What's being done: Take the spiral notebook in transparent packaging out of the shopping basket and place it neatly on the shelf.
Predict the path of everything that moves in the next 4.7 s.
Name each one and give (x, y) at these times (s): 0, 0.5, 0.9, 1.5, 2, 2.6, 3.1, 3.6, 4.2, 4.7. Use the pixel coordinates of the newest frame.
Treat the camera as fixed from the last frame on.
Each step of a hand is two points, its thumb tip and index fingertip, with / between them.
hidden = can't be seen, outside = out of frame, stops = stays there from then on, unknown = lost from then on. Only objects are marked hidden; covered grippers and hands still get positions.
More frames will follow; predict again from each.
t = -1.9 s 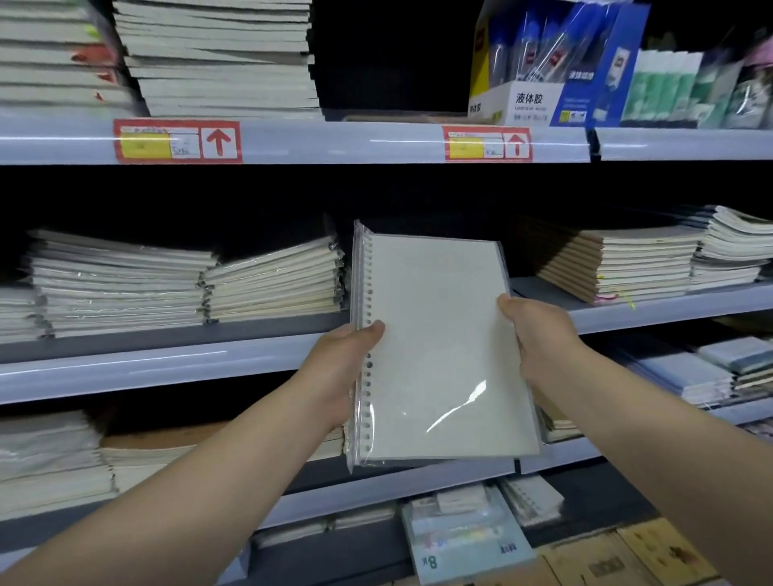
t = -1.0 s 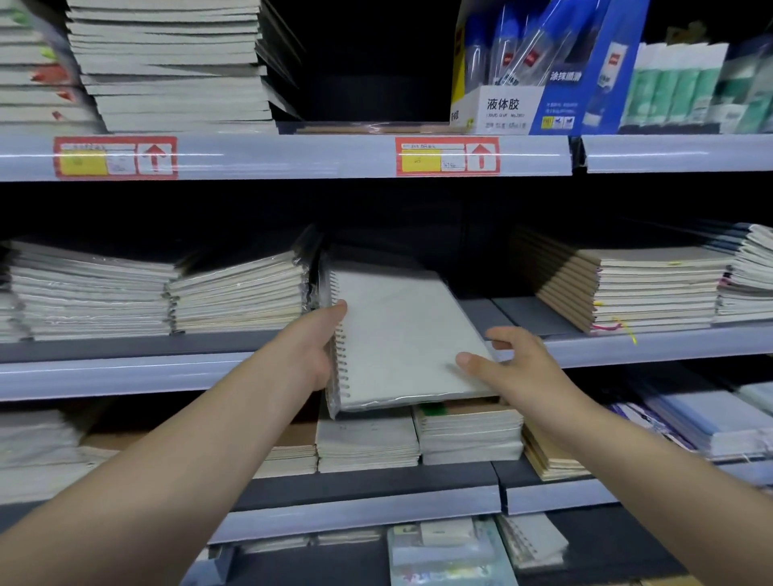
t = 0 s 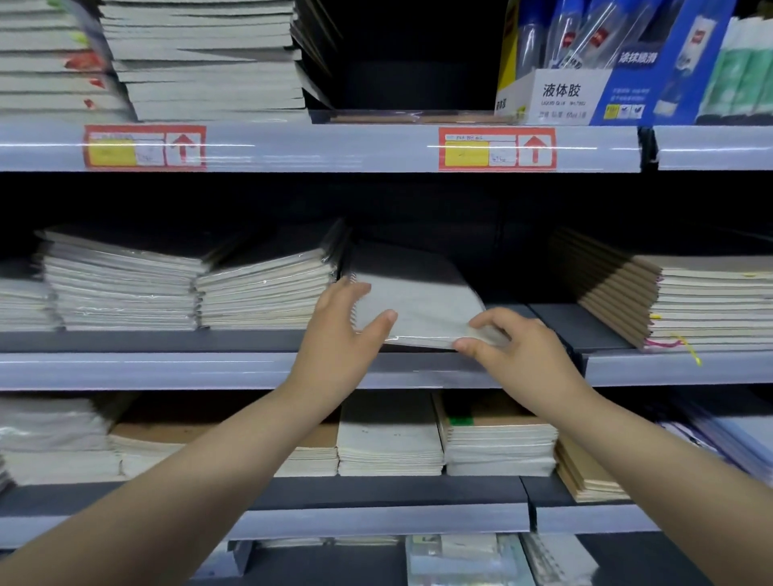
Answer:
white spiral notebook in clear wrap: (413, 294) (403, 280) (405, 271) (404, 266) (411, 272) (411, 272) (411, 272) hidden hidden hidden
left hand: (388, 309)/(369, 279) (380, 308)/(377, 298) (370, 293)/(372, 281) (375, 291)/(378, 281) (383, 253)/(385, 271) (341, 331)/(344, 311) (280, 451)/(308, 421) outside/(301, 558) outside outside
right hand: (454, 339)/(466, 321) (444, 310)/(456, 302) (438, 299)/(450, 290) (439, 296)/(451, 287) (448, 290)/(469, 269) (416, 324)/(416, 310) (341, 432)/(355, 412) (361, 544)/(353, 544) outside outside

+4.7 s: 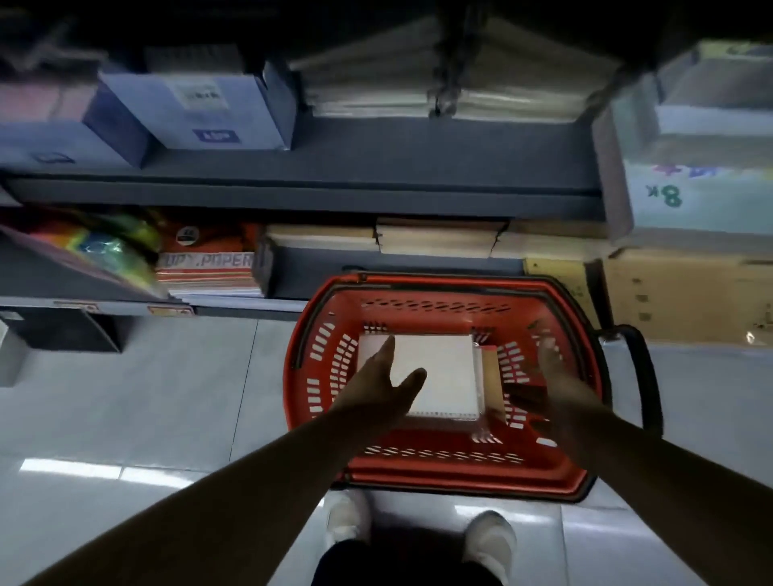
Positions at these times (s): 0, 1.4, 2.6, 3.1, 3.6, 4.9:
white spiral notebook in clear wrap: (423, 376) (417, 376) (439, 379) (466, 406) (471, 424) hidden
left hand: (424, 365)/(392, 328) (397, 411)/(422, 369) (432, 374)/(439, 353) (429, 397)/(387, 395) (419, 409)/(416, 399) unknown
right hand: (541, 336)/(511, 360) (487, 371)/(474, 390) (486, 374)/(480, 373) (520, 409)/(515, 403) (578, 443)/(565, 435) unknown

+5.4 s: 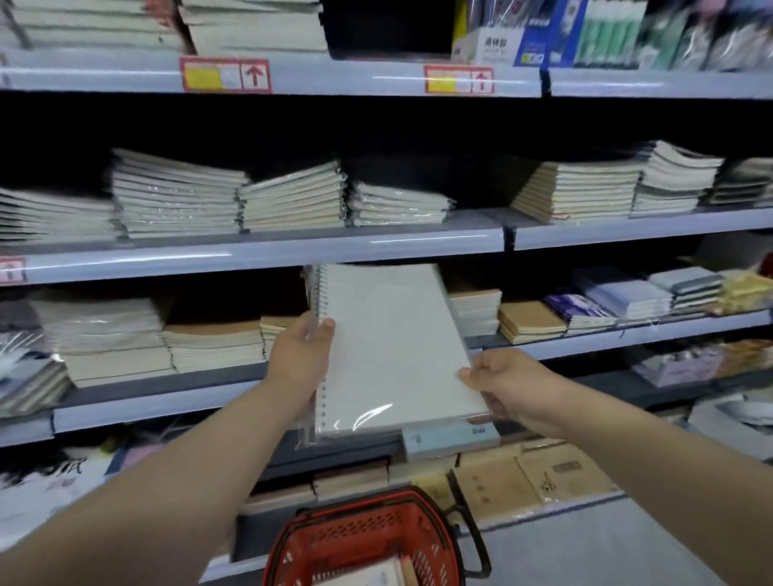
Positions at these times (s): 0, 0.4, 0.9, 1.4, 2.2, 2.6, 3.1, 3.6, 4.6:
white spiral notebook in clear wrap: (389, 348) (420, 267) (442, 213) (427, 203) (402, 175) (399, 173) (390, 171) (394, 174) (407, 169)
left hand: (326, 318)/(334, 319) (357, 238)/(361, 242) (384, 184)/(370, 188) (380, 194)/(383, 200) (391, 164)/(366, 164) (386, 177)/(352, 161) (367, 174)/(368, 172) (356, 182)/(353, 170) (339, 203)/(355, 228)
right hand: (456, 370)/(458, 386) (485, 293)/(483, 303) (503, 232)/(510, 247) (482, 214)/(474, 223) (428, 185)/(446, 188) (419, 199)/(437, 186) (411, 189)/(430, 185) (422, 197)/(447, 185) (478, 206)/(462, 232)

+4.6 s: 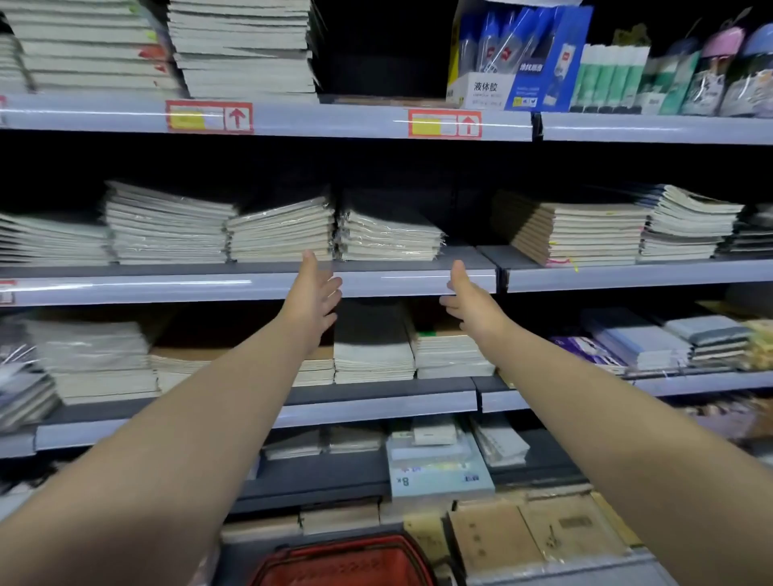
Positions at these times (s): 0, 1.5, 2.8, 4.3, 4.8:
left hand: (311, 249)/(333, 271) (314, 521)/(314, 549) outside outside outside
right hand: (455, 258)/(444, 281) (372, 542)/(379, 555) outside outside unknown

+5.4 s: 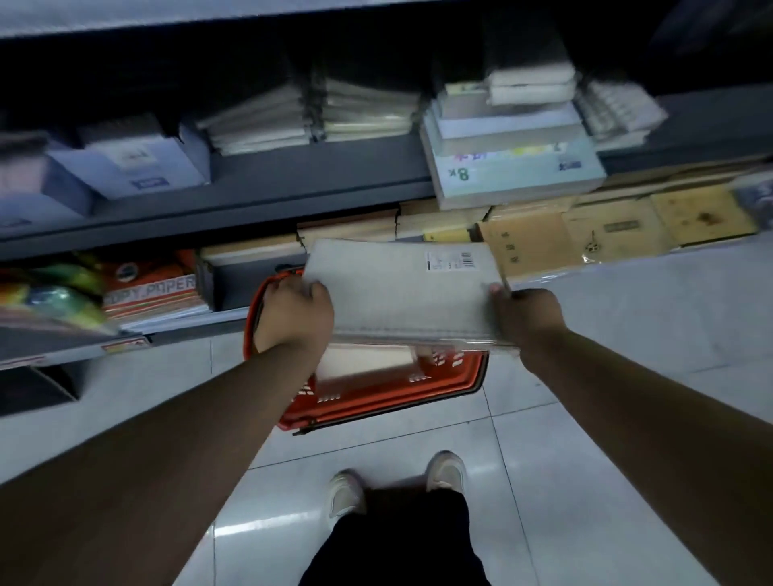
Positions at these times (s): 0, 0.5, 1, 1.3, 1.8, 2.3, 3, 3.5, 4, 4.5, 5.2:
white spiral notebook in clear wrap: (406, 291) (470, 222) hidden hidden hidden hidden hidden hidden hidden hidden hidden
left hand: (308, 281)/(306, 289) (292, 215)/(215, 138) unknown
right hand: (493, 279)/(492, 301) (665, 202)/(642, 232) unknown

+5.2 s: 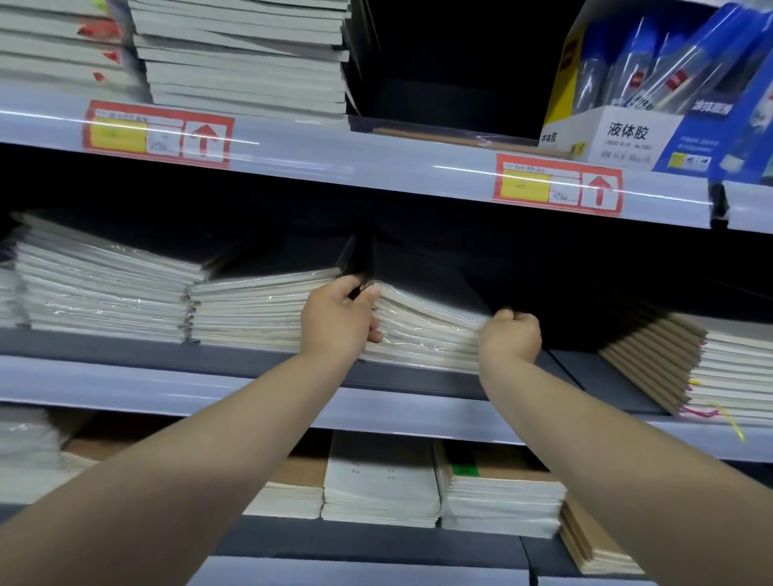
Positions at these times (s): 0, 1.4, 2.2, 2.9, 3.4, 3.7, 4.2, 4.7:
left hand: (371, 285)/(371, 277) (298, 353)/(338, 360) outside outside outside outside outside outside
right hand: (513, 311)/(507, 317) (496, 361)/(475, 376) outside outside outside outside outside outside

